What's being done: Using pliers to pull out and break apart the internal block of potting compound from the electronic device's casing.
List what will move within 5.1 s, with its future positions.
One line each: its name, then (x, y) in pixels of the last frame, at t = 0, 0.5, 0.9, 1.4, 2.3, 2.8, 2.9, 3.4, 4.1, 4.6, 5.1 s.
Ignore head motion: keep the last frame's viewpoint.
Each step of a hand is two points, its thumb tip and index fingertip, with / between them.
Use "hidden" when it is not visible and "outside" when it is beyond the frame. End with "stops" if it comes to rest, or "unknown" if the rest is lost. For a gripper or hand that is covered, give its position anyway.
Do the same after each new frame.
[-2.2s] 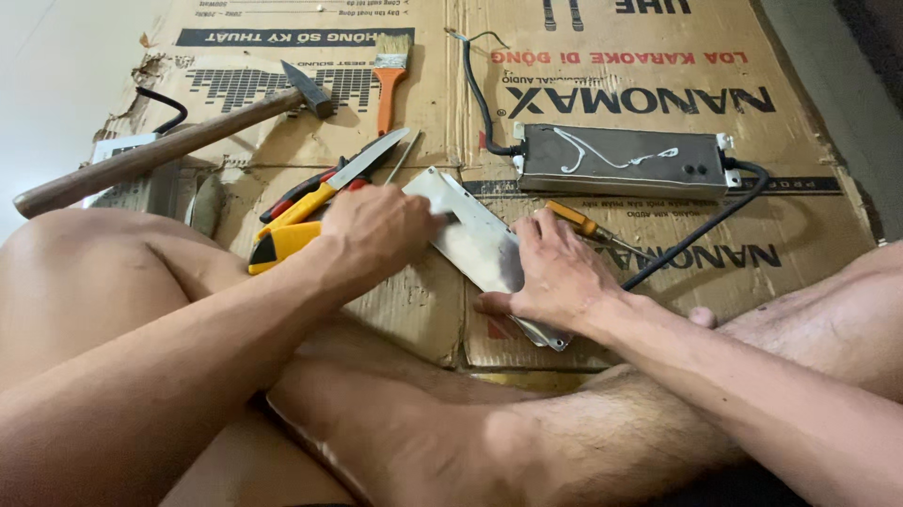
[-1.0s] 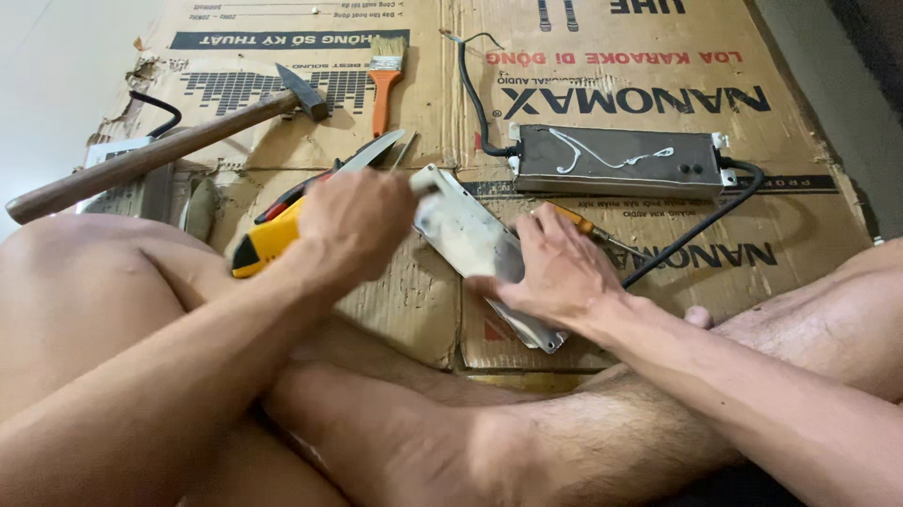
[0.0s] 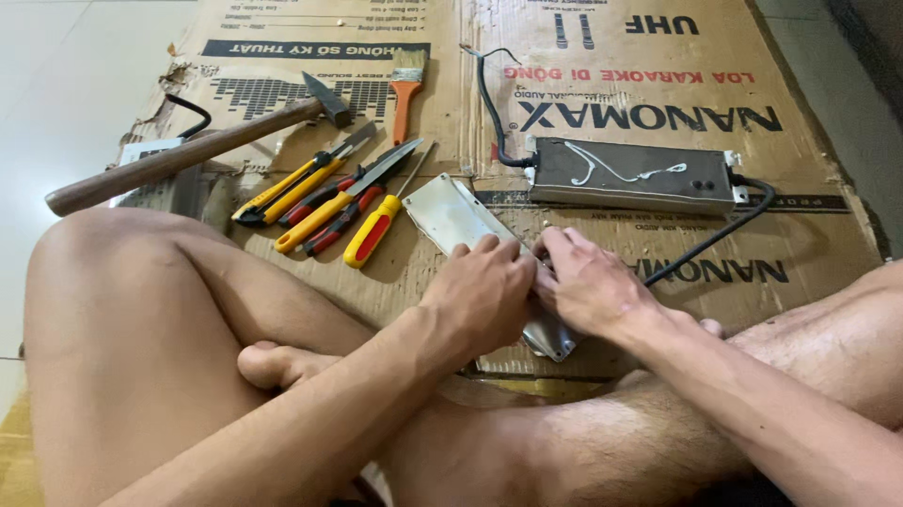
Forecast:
silver metal cover plate: (473, 232) (508, 253) (491, 266) (485, 250) (487, 241) (490, 265) (494, 263) (492, 258) (485, 264) stops
small amber-handled screwdriver: (522, 250) (479, 263) (470, 246) hidden hidden hidden hidden hidden hidden hidden hidden
left hand: (520, 298)/(523, 276) (467, 297)/(461, 276) (470, 285)/(465, 270) (502, 282)/(488, 270) (502, 259)/(504, 267) (475, 236)/(480, 233) (479, 235)/(486, 232) (479, 229)/(484, 215) (470, 227)/(477, 210) (487, 225)/(479, 214) (485, 225)/(475, 216)
right hand: (535, 281)/(539, 267) (536, 256)/(542, 260) (493, 274)/(528, 289) (519, 276)/(516, 282) (520, 276)/(518, 284) (494, 275)/(530, 290) (491, 273)/(533, 290) (483, 270)/(530, 292) (496, 294)/(500, 234) (445, 302)/(484, 225) (454, 306)/(484, 223)

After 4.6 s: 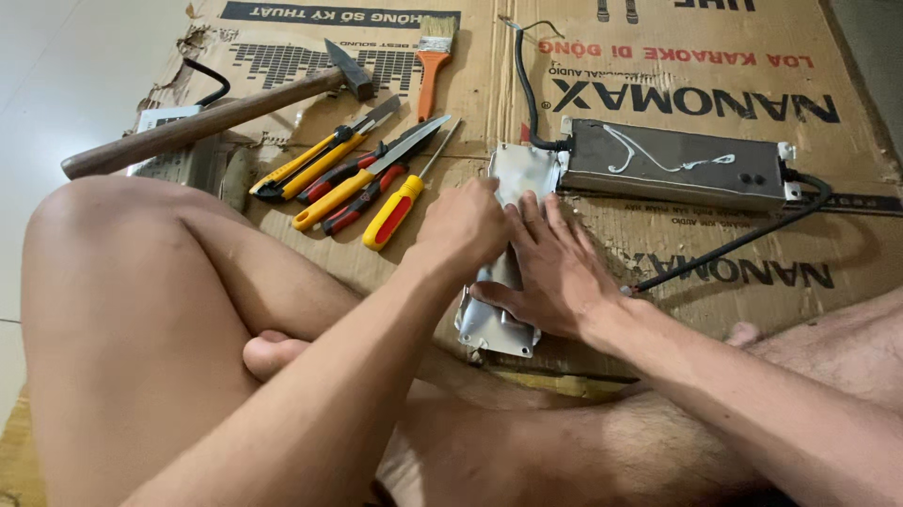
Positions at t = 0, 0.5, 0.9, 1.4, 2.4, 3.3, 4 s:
silver metal cover plate: (505, 256) (509, 257) (506, 261) (506, 255) (507, 256) (522, 236) (519, 237)
left hand: (513, 211)/(503, 199) (510, 212)/(499, 201) (514, 209)/(505, 195) (516, 208)/(503, 192) (513, 207)/(500, 187) (525, 272)/(515, 232) (502, 312)/(511, 282)
right hand: (465, 291)/(508, 211) (474, 295)/(509, 209) (471, 296)/(506, 210) (469, 297)/(509, 212) (471, 293)/(508, 210) (539, 260)/(553, 206) (504, 282)/(559, 204)

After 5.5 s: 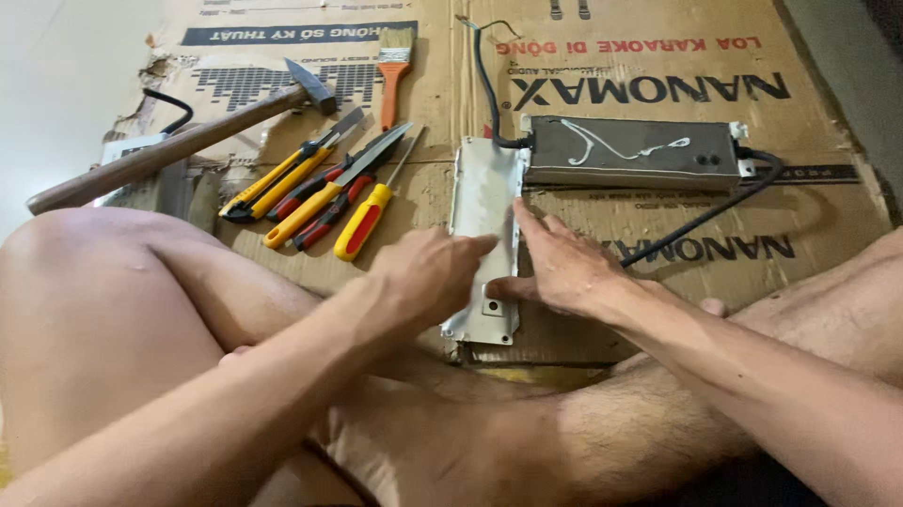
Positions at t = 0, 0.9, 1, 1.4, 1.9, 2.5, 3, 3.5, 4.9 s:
left hand: (462, 268)/(494, 248) (459, 287)/(488, 255) (461, 284)/(489, 252) (487, 300)/(488, 280) (487, 298)/(491, 272) (496, 289)/(504, 266) (485, 299)/(490, 262) (493, 300)/(512, 265) (457, 297)/(470, 281)
right hand: (537, 286)/(515, 197) (492, 286)/(526, 200) (493, 286)/(525, 201) (484, 285)/(529, 203) (491, 290)/(527, 203) (499, 285)/(525, 201) (472, 280)/(528, 200) (537, 280)/(521, 197) (493, 269)/(496, 204)

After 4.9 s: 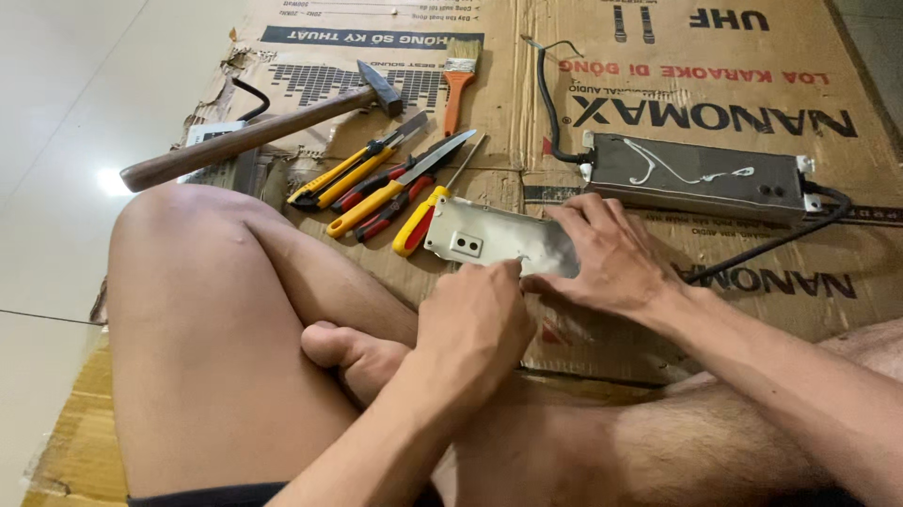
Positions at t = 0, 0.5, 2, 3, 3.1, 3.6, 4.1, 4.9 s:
silver metal cover plate: (529, 242) (529, 244) (532, 240) (533, 240) (536, 233) (553, 217) (556, 221) (540, 269)
yellow-handled knife: (397, 186) (397, 186) (397, 186) (397, 186) (397, 186) (426, 166) (380, 159) (420, 236)
small amber-handled screwdriver: (519, 262) (524, 262) hidden (522, 259) (509, 254) (443, 232) (461, 277) (461, 277)
left hand: (505, 302)/(515, 288) (507, 293)/(515, 274) (510, 307)/(517, 263) (507, 304)/(515, 273) (511, 296)/(524, 273) (426, 181)/(414, 185) (418, 183)/(410, 172) (494, 228)/(456, 248)
right hand: (536, 278)/(544, 215) (538, 275)/(541, 219) (539, 270)/(543, 223) (537, 271)/(547, 222) (543, 261)/(566, 223) (551, 276)/(551, 261) (566, 273)/(561, 240) (562, 255)/(574, 239)

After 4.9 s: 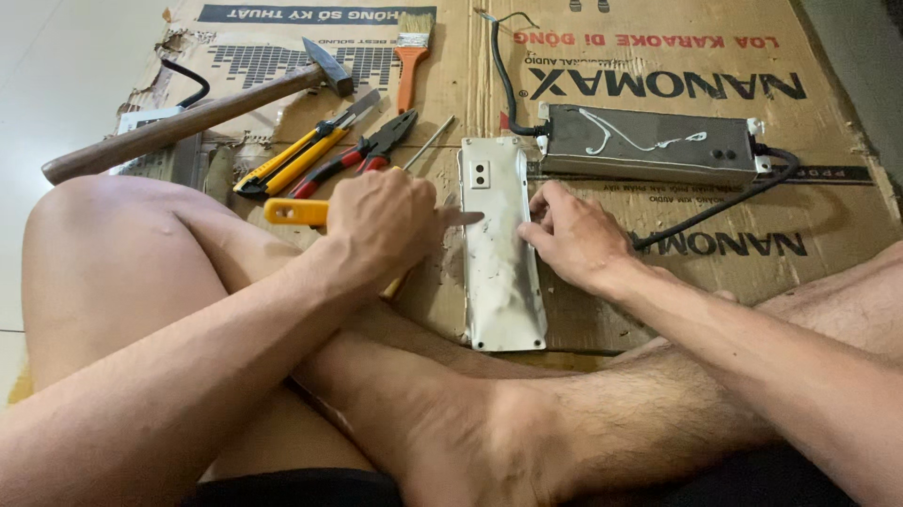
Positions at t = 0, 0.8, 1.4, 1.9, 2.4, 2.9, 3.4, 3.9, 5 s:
yellow-handled knife: (370, 214) (383, 225) (378, 221) (380, 226) (384, 225) (377, 231) (376, 236) (383, 240) (383, 241)
left hand: (449, 203)/(412, 227) (458, 235)/(424, 243) (461, 201)/(427, 225) (470, 214)/(425, 233) (473, 209)/(429, 227) (458, 230)/(419, 242) (456, 225)/(419, 241) (473, 231)/(426, 251) (444, 216)/(420, 232)

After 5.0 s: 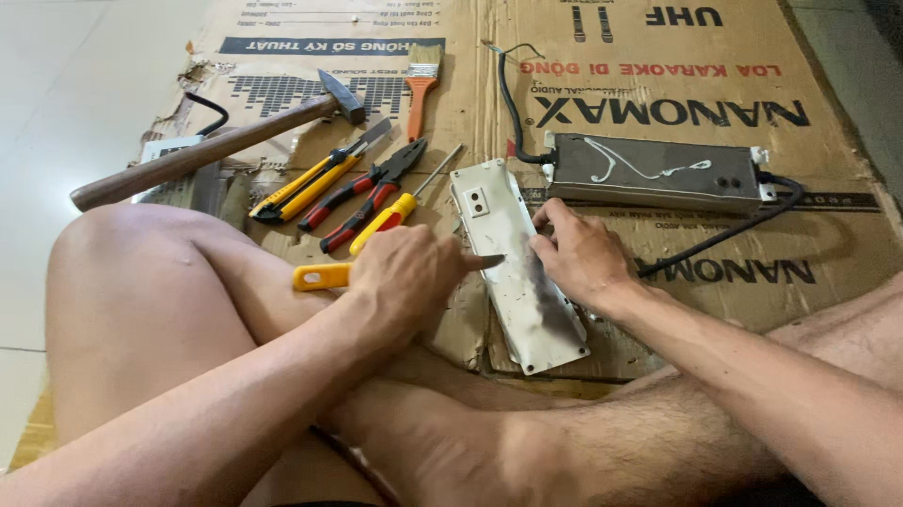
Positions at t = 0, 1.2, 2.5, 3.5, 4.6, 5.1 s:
silver metal cover plate: (519, 266) (487, 233) (493, 233) (496, 235) stops
yellow-handled knife: (395, 269) (394, 241) (404, 267) (405, 255) (409, 255) (400, 240)
left hand: (454, 243)/(431, 258) (456, 230)/(441, 241) (455, 258)/(452, 253) (458, 250)/(457, 258) (467, 252)/(456, 264) (453, 236)/(444, 250)
right hand: (534, 244)/(535, 233) (459, 283)/(453, 299) (517, 287)/(557, 244) (515, 297)/(557, 244) (514, 285)/(556, 243) (516, 295)/(554, 245)

